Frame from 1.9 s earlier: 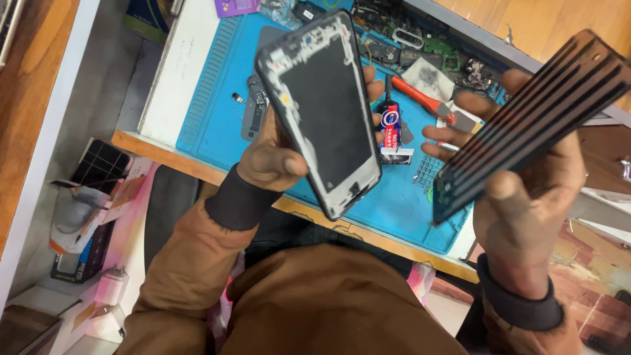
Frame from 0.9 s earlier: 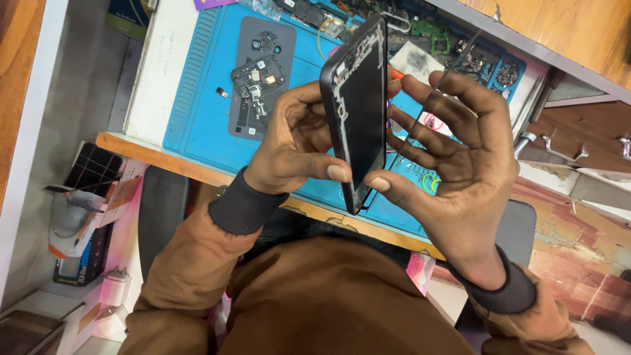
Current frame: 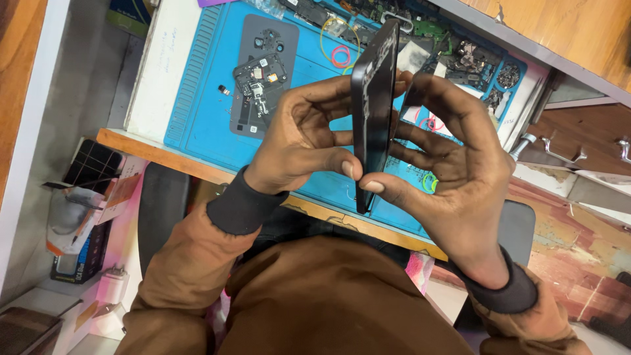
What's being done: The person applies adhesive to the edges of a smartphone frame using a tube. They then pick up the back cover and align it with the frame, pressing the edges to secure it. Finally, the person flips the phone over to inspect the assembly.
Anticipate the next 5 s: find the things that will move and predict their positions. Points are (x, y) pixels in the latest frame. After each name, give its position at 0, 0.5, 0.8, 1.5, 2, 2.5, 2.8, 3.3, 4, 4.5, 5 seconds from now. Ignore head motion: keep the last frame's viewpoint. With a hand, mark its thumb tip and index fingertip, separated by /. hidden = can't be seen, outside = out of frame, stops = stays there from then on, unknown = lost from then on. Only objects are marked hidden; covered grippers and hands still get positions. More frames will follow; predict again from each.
smartphone frame with battery and circuit boards: (374, 113) (372, 115) (372, 117) (354, 123) (337, 118) (336, 117) (336, 118) (336, 117) (339, 120) (345, 125) (353, 128)
glossy black phone screen panel: (400, 118) (396, 118) (393, 120) (379, 121) (367, 121) (363, 119) (361, 120) (362, 119) (357, 118) (360, 125) (363, 128)
left hand: (356, 176)/(380, 85) (359, 162)/(373, 88) (356, 159)/(370, 85) (349, 156)/(356, 84) (335, 150)/(346, 75) (337, 155)/(348, 72) (335, 154)/(350, 67) (334, 157)/(349, 70) (339, 164)/(358, 74) (350, 176)/(362, 76) (352, 187)/(368, 73)
right hand: (363, 177)/(425, 81) (364, 169)/(416, 82) (362, 166)/(410, 82) (356, 167)/(397, 76) (339, 175)/(389, 71) (336, 178)/(378, 75) (336, 180)/(381, 77) (335, 175)/(377, 74) (338, 179)/(378, 78) (347, 180)/(384, 85) (347, 186)/(389, 93)

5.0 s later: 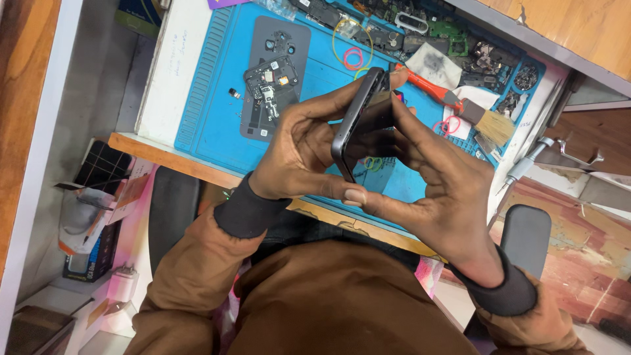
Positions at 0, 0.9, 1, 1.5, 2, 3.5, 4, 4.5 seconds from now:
smartphone frame with battery and circuit boards: (361, 133) (362, 142) (360, 143) (360, 150) (350, 137) (366, 139) (355, 143) (362, 146)
glossy black phone screen panel: (372, 133) (365, 144) (362, 144) (360, 151) (349, 138) (367, 140) (355, 145) (362, 148)
left hand: (360, 193)/(377, 78) (374, 173)/(374, 101) (370, 161)/(372, 103) (341, 136)/(354, 103) (299, 102)/(319, 81) (370, 148)/(364, 98) (337, 142)/(331, 96) (330, 128)/(348, 107)
right hand: (354, 192)/(399, 99) (352, 185)/(400, 101) (351, 185)/(400, 103) (360, 219)/(423, 108) (429, 186)/(417, 192) (435, 167)/(421, 178) (429, 181)/(428, 161) (433, 174)/(423, 157)

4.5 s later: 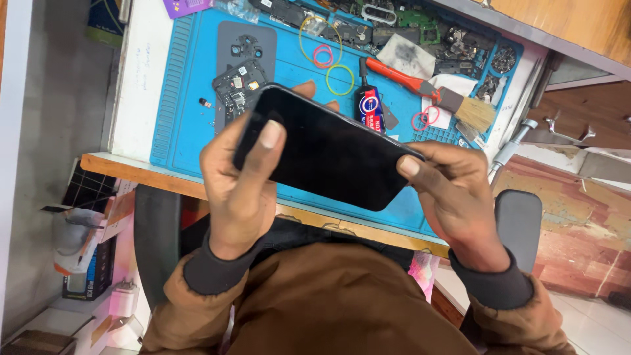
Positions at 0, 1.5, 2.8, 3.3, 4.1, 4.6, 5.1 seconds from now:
smartphone frame with battery and circuit boards: (327, 146) (349, 109) (275, 95) (270, 92) (272, 96) (288, 104) (293, 106)
glossy black phone screen panel: (327, 148) (348, 112) hidden hidden hidden hidden hidden
left hand: (282, 133)/(304, 108) (300, 96)/(297, 35) (291, 105)/(266, 46) (290, 115)/(256, 37) (300, 126)/(257, 53) (314, 141)/(278, 79) (316, 138)/(283, 88)
right hand: (407, 165)/(396, 149) (397, 157)/(401, 143) (358, 150)/(370, 113) (357, 150)/(349, 126) (344, 160)/(353, 139) (339, 157)/(352, 136) (339, 158)/(348, 141)

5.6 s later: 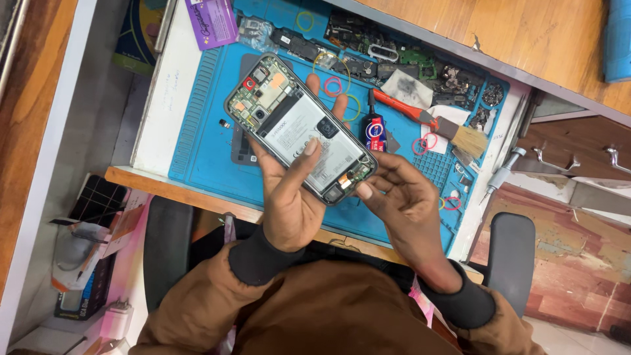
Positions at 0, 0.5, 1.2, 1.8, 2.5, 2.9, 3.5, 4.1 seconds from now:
smartphone frame with battery and circuit boards: (301, 129) (328, 151) (347, 225) (369, 237) (372, 245) (370, 245) (377, 234) (376, 235)
left hand: (318, 144)/(266, 81) (333, 160)/(295, 103) (366, 229)/(368, 198) (383, 210)/(387, 178) (376, 218)/(384, 190) (361, 222)/(383, 188) (347, 227)/(385, 193) (353, 229)/(382, 198)
right hand: (360, 187)/(363, 153) (375, 198)/(385, 163) (427, 178)/(405, 162) (420, 179)/(395, 168) (413, 180)/(385, 174) (409, 181)/(381, 174) (398, 195)/(383, 162) (393, 197)/(378, 174)

